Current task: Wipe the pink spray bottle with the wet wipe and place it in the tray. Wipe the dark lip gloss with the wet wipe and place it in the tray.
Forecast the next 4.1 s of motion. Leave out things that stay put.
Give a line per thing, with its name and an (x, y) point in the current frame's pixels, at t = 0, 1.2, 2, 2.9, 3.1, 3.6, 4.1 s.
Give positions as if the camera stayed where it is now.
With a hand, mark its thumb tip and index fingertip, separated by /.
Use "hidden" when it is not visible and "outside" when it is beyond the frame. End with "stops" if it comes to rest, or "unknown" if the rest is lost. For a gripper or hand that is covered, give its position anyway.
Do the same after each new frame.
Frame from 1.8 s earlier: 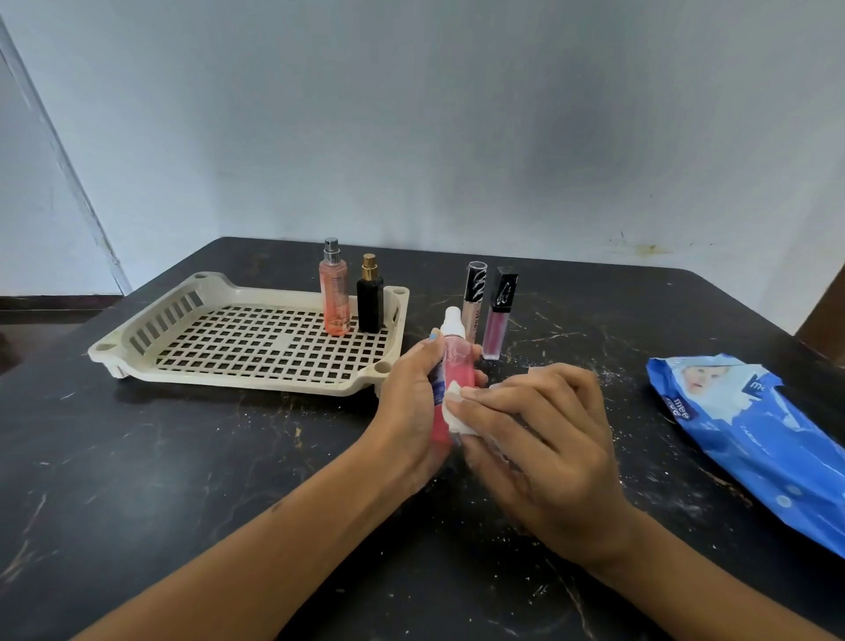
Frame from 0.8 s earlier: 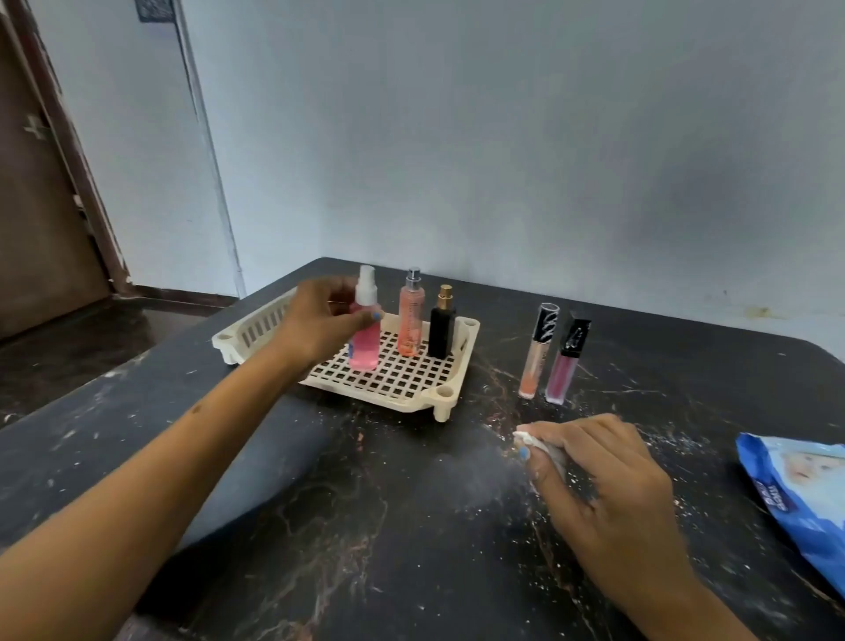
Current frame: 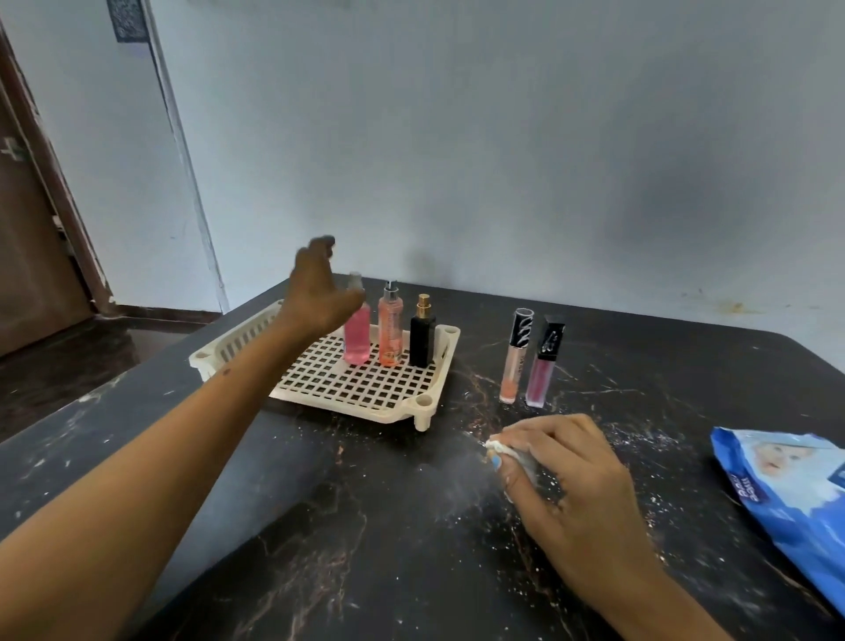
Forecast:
dark lip gloss with black cap: (544, 363) (536, 368) (506, 388) (525, 456) (523, 454) stops
white wet wipe: (508, 453) (535, 443) (509, 469) (560, 398) (539, 395) (536, 403) (534, 413)
left hand: (358, 286)/(333, 238) (554, 294)/(561, 302) (528, 419)/(526, 395) (534, 451)/(552, 411) (530, 448)/(550, 411) (525, 451)/(546, 417) (526, 451)/(547, 418)
right hand: (503, 451)/(493, 437) (522, 437)/(514, 423) (500, 463)/(487, 446) (562, 404)/(566, 374) (552, 419)/(542, 380) (551, 422)/(541, 395) (550, 425)/(535, 405)

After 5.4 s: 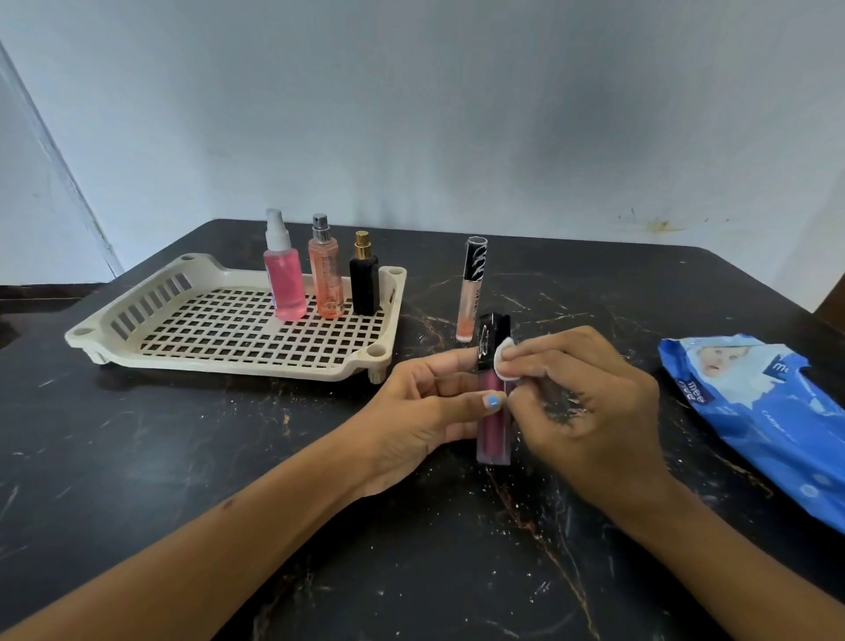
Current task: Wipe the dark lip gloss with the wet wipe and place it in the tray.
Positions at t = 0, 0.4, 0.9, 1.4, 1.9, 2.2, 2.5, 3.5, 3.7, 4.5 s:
dark lip gloss with black cap: (494, 389) (496, 386) (500, 389) (501, 397) (502, 397) (501, 388) (501, 389) (495, 399) (497, 406) (489, 410)
white wet wipe: (504, 358) (512, 337) (517, 344) (517, 327) (515, 344) (519, 328) (506, 349) (503, 350) (518, 341) (513, 342)
left hand: (499, 405)/(520, 362) (503, 402)/(520, 361) (507, 416)/(527, 361) (515, 425)/(523, 387) (520, 433)/(525, 384) (515, 415)/(525, 377) (511, 416)/(526, 379) (517, 440)/(512, 390) (520, 444)/(514, 394) (535, 443)/(520, 403)
right hand: (524, 369)/(505, 357) (531, 354)/(512, 330) (540, 355)/(518, 340) (539, 349)/(519, 321) (539, 354)/(515, 336) (539, 350)/(520, 317) (528, 358)/(510, 341) (529, 360)/(505, 344) (544, 352)/(520, 335) (538, 352)/(515, 336)

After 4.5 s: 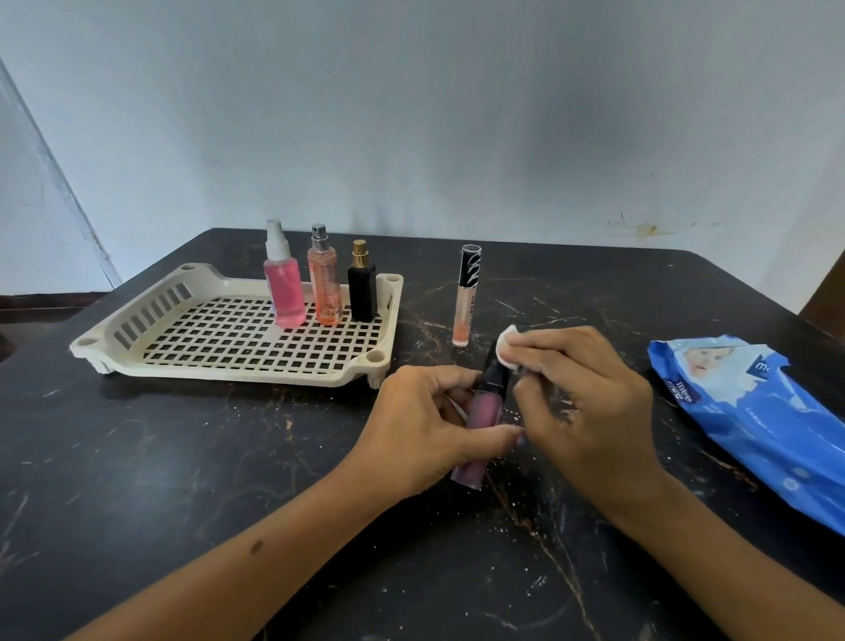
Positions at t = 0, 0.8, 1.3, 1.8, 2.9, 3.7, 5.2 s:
dark lip gloss with black cap: (485, 412) (474, 407) (472, 406) (476, 408) (480, 387) (463, 376) (451, 383)
white wet wipe: (507, 346) (498, 354) (478, 357) (503, 338) (501, 340) (472, 357) (461, 369)
left hand: (529, 443)/(515, 405) (509, 431)/(482, 388) (506, 428)/(481, 384) (513, 431)/(486, 389) (511, 387)/(508, 379) (435, 318)/(506, 370) (426, 316)/(495, 367)
right hand: (531, 356)/(509, 341) (522, 365)/(500, 346) (506, 371)/(482, 348) (527, 357)/(507, 329) (522, 353)/(505, 327) (494, 371)/(479, 342) (482, 388)/(462, 366)

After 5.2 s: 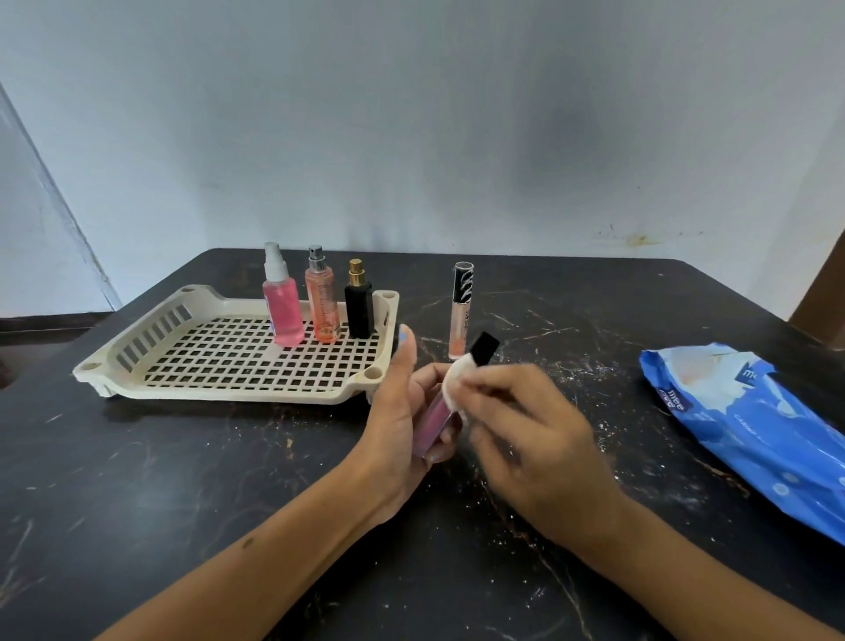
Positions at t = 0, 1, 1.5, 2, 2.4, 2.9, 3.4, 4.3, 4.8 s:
dark lip gloss with black cap: (448, 398) (453, 402) (449, 395) (448, 398) (445, 395) (445, 396) (438, 393) (266, 287) (247, 329)
white wet wipe: (457, 383) (472, 378) (427, 438) (422, 455) (464, 382) (462, 374) (440, 393) (417, 446) (421, 442)
left hand: (421, 333)/(490, 380) (465, 387)/(487, 376) (426, 346)/(478, 369) (462, 367)/(476, 372) (448, 371)/(487, 377) (448, 354)/(496, 371) (442, 348)/(484, 370) (275, 263)/(290, 285) (269, 323)/(259, 326)
right hand: (478, 402)/(457, 380) (485, 398)/(471, 373) (458, 440)/(431, 437) (448, 453)/(420, 445) (482, 394)/(464, 362) (482, 393)/(465, 358) (457, 410)/(440, 382) (431, 453)/(415, 443) (433, 446)/(421, 440)

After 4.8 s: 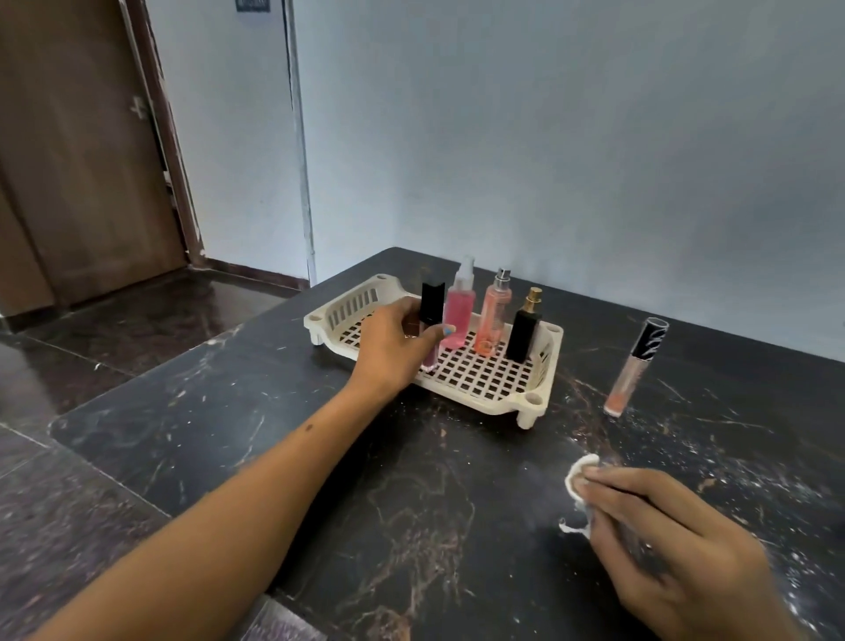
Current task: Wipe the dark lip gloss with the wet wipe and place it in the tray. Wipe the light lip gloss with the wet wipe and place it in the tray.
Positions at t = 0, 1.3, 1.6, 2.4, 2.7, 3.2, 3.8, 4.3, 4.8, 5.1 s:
light lip gloss with patterned cap: (635, 367) (640, 383) (649, 494) (651, 500) (653, 504) (649, 506) (652, 508) (646, 506) (649, 499) (648, 493)
white wet wipe: (580, 482) (716, 448) (705, 446) (682, 427) (682, 426) (687, 426) (690, 424) (657, 441) (668, 429) (657, 442)
left hand: (451, 324)/(441, 324) (647, 391)/(643, 356) (675, 502)/(682, 445) (674, 516)/(660, 411) (675, 520)/(669, 419) (675, 521)/(661, 423) (690, 527)/(670, 422) (667, 520)/(690, 480) (676, 521)/(688, 479) (662, 505)/(680, 445)
right hand: (594, 492)/(578, 480) (711, 447)/(729, 424) (707, 446)/(715, 412) (708, 455)/(684, 418) (705, 454)/(682, 419) (711, 450)/(689, 417) (713, 449)/(692, 417) (681, 458)/(658, 438) (693, 454)/(672, 427) (683, 457)/(659, 435)

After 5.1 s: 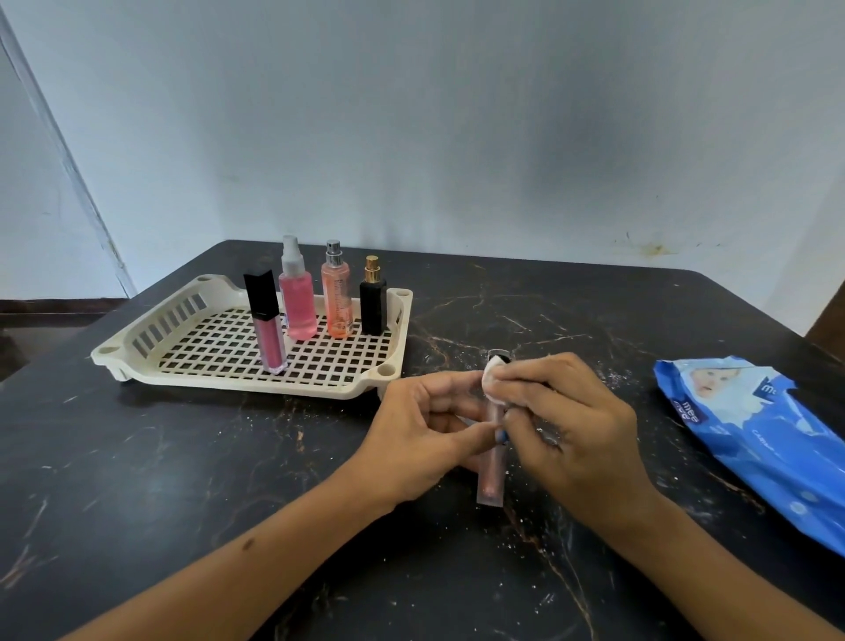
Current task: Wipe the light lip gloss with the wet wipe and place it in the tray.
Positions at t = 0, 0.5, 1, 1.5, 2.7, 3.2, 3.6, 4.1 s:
light lip gloss with patterned cap: (494, 428) (494, 424) (494, 419) (494, 430) (473, 427) (454, 401) (471, 415) (429, 401)
white wet wipe: (492, 379) (507, 357) (495, 359) (491, 370) (501, 368) (442, 458) (471, 373) (428, 444)
left hand: (505, 436)/(510, 377) (502, 432)/(509, 382) (500, 424)/(512, 378) (508, 433)/(519, 390) (485, 397)/(512, 372) (454, 379)/(453, 317) (469, 369)/(482, 330) (423, 333)/(441, 325)
right hand: (513, 387)/(494, 373) (531, 379)/(507, 353) (519, 385)/(498, 349) (512, 390)/(493, 362) (525, 384)/(505, 351) (467, 458)/(449, 461) (493, 403)/(470, 367) (451, 465)/(434, 451)

